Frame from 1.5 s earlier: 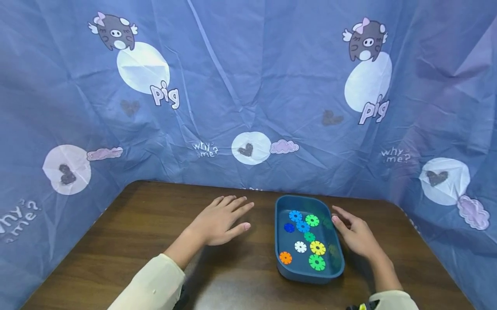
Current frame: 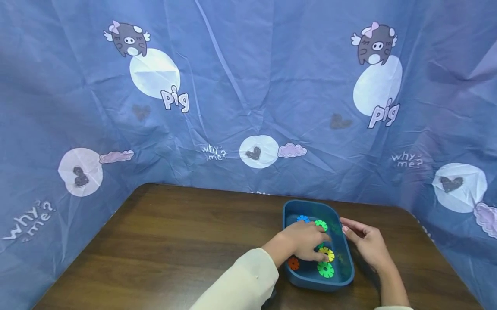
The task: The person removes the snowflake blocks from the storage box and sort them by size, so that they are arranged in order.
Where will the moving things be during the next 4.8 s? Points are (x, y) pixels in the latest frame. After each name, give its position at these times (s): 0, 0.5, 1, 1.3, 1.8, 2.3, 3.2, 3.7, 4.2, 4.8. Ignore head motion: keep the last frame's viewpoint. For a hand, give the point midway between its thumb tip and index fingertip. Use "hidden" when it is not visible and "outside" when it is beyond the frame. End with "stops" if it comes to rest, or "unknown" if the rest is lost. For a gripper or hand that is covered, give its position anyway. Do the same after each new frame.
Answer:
yellow snowflake block: (327, 255) (328, 254) (327, 254) (323, 251) (317, 226) (279, 200) (265, 210) stops
left hand: (323, 246) (327, 247) (325, 248) (320, 240) (310, 217) (273, 193) (258, 203) (258, 201) (285, 195) (320, 228)

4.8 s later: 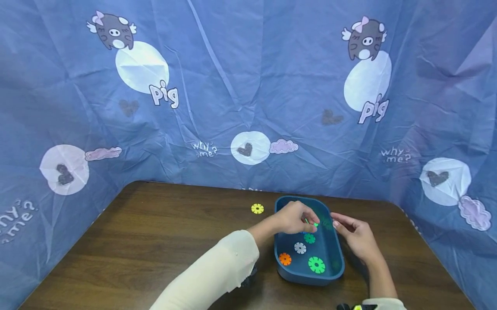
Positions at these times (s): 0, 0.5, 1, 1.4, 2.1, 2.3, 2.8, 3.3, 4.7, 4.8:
large light green snowflake block: (316, 265) (316, 265) (316, 265) (313, 257) (309, 221) (298, 206) (260, 194) (241, 206) stops
left hand: (311, 223) (313, 252) (312, 259) (309, 252) (301, 213) (291, 199) (254, 190) (236, 201) (270, 189) (278, 190)

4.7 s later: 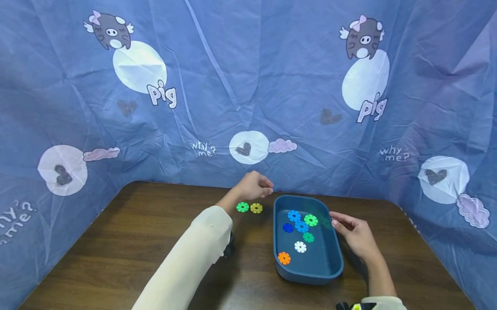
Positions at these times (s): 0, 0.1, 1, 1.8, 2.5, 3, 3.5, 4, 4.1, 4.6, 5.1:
large light green snowflake block: (311, 220) (311, 220) (311, 220) (313, 235) (315, 237) (315, 233) (304, 211) (278, 191) (271, 189) (243, 193) (227, 203)
left hand: (269, 188) (277, 190) (308, 224) (306, 232) (311, 233) (310, 226) (299, 203) (272, 186) (266, 184) (238, 188) (224, 198)

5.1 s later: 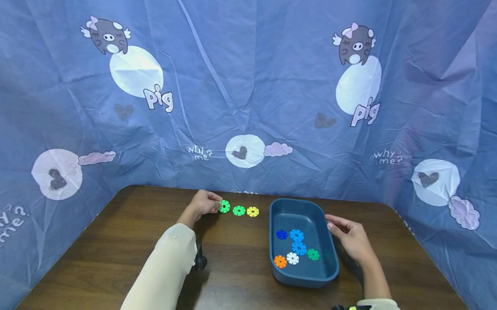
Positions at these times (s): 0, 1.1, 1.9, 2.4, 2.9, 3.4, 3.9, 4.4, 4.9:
large light blue snowflake block: (299, 248) (299, 248) (299, 248) (299, 248) (300, 248) (300, 250) (301, 246) (299, 227) (271, 204)
left hand: (220, 202) (240, 191) (286, 215) (298, 233) (299, 241) (297, 246) (297, 237) (294, 217) (265, 196)

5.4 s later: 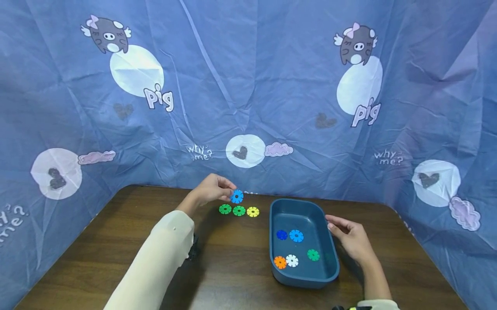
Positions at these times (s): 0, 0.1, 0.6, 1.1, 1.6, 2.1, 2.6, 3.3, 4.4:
large light blue snowflake block: (237, 196) (231, 197) (213, 203) (213, 208) stops
left hand: (232, 191) (227, 191) (210, 197) (209, 201) (230, 189) (272, 195) (298, 217) (297, 231) (300, 227)

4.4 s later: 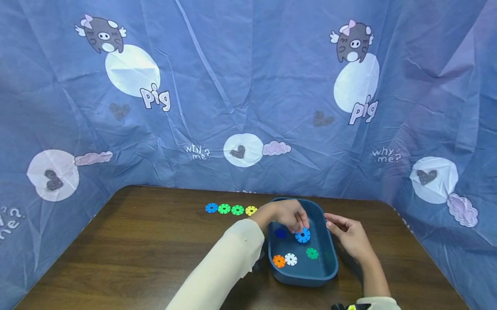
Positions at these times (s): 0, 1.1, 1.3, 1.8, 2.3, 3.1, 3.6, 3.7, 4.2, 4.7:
large light blue snowflake block: (303, 235) (227, 199) (206, 200) (198, 204) stops
left hand: (298, 226) (222, 193) (204, 195) (195, 201) (199, 196) (260, 195) (291, 219) (296, 223) (307, 244) (309, 250)

